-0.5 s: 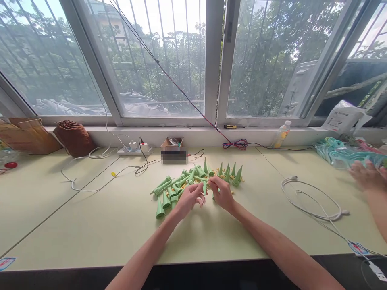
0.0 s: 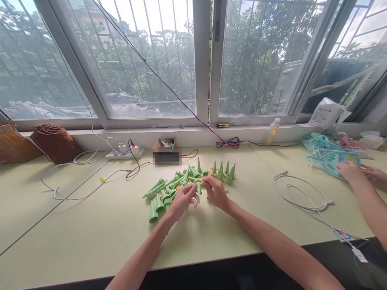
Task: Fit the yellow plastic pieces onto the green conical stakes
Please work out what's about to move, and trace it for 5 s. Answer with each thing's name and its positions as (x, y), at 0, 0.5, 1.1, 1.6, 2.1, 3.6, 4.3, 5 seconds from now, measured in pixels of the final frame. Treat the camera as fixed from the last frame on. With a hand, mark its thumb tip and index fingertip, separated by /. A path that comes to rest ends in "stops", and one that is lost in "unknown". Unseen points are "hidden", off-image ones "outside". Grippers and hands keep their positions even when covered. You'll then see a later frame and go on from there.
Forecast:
green conical stake: (199, 188) (200, 189) (199, 180) (198, 187) (198, 183) (196, 183) (192, 179) (192, 178)
left hand: (198, 185)/(200, 193) (203, 192)/(198, 188) (198, 182)/(199, 191) (195, 184)/(202, 191) (200, 190)/(203, 186) (199, 188)/(202, 187) (196, 185)/(196, 186) (197, 185)/(197, 187)
right hand: (204, 182)/(203, 187) (205, 181)/(203, 187) (207, 178)/(205, 184) (204, 182)/(203, 188) (203, 181)/(204, 188) (202, 184)/(202, 191) (213, 171)/(210, 174) (211, 184)/(205, 181)

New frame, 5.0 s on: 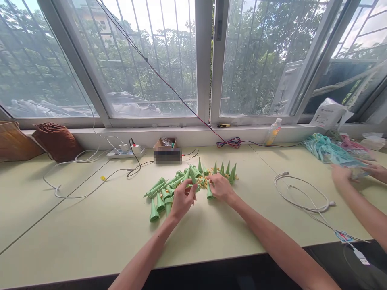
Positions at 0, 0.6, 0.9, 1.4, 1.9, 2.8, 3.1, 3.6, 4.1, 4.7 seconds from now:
small yellow plastic piece: hidden (207, 179) (206, 174) (205, 175) (203, 178) (203, 178) (202, 179) (201, 180) (199, 181) (198, 184)
right hand: (212, 184)/(206, 180) (212, 183)/(206, 182) (209, 177)/(205, 177) (207, 176)/(205, 180) (205, 178)/(206, 181) (207, 177)/(204, 182) (205, 178)/(203, 184) (203, 180)/(201, 185) (202, 182)/(200, 183) (201, 183)/(199, 185)

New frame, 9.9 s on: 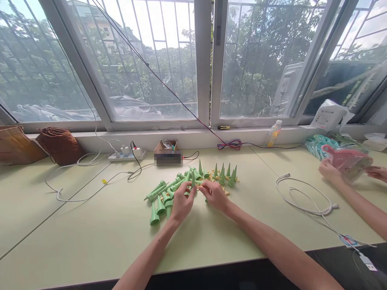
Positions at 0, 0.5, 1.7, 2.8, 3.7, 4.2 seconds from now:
green conical stake: (193, 180) (194, 181) (198, 184) (218, 175) stops
left hand: (196, 186)/(196, 187) (196, 186)/(196, 187) (200, 189)/(201, 188) (200, 192)/(203, 191) stops
right hand: (200, 187)/(202, 193) (199, 189)/(202, 193) (203, 183)/(203, 183) (218, 170)/(219, 177) stops

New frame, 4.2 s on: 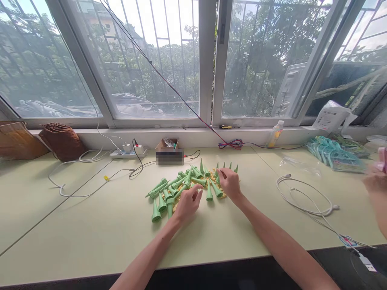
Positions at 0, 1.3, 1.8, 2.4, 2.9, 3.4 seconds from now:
left hand: (202, 191)/(204, 191) (202, 192)/(205, 192) (202, 192)/(205, 192) (202, 192)/(205, 192) (203, 192)/(205, 192) (191, 186)/(197, 182)
right hand: (219, 170)/(219, 178) (218, 170)/(218, 176) (218, 170)/(217, 176) (219, 169)/(219, 176) (219, 168)/(220, 166) (201, 189)/(204, 196)

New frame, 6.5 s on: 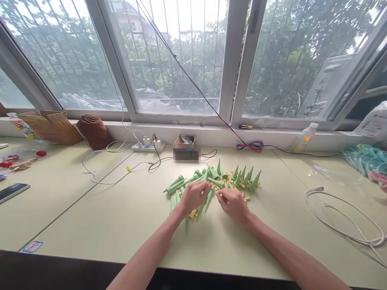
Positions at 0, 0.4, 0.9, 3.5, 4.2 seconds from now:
left hand: (210, 186)/(208, 194) (212, 188)/(203, 198) (212, 188)/(202, 198) (180, 178)/(179, 166) (204, 187)/(205, 189)

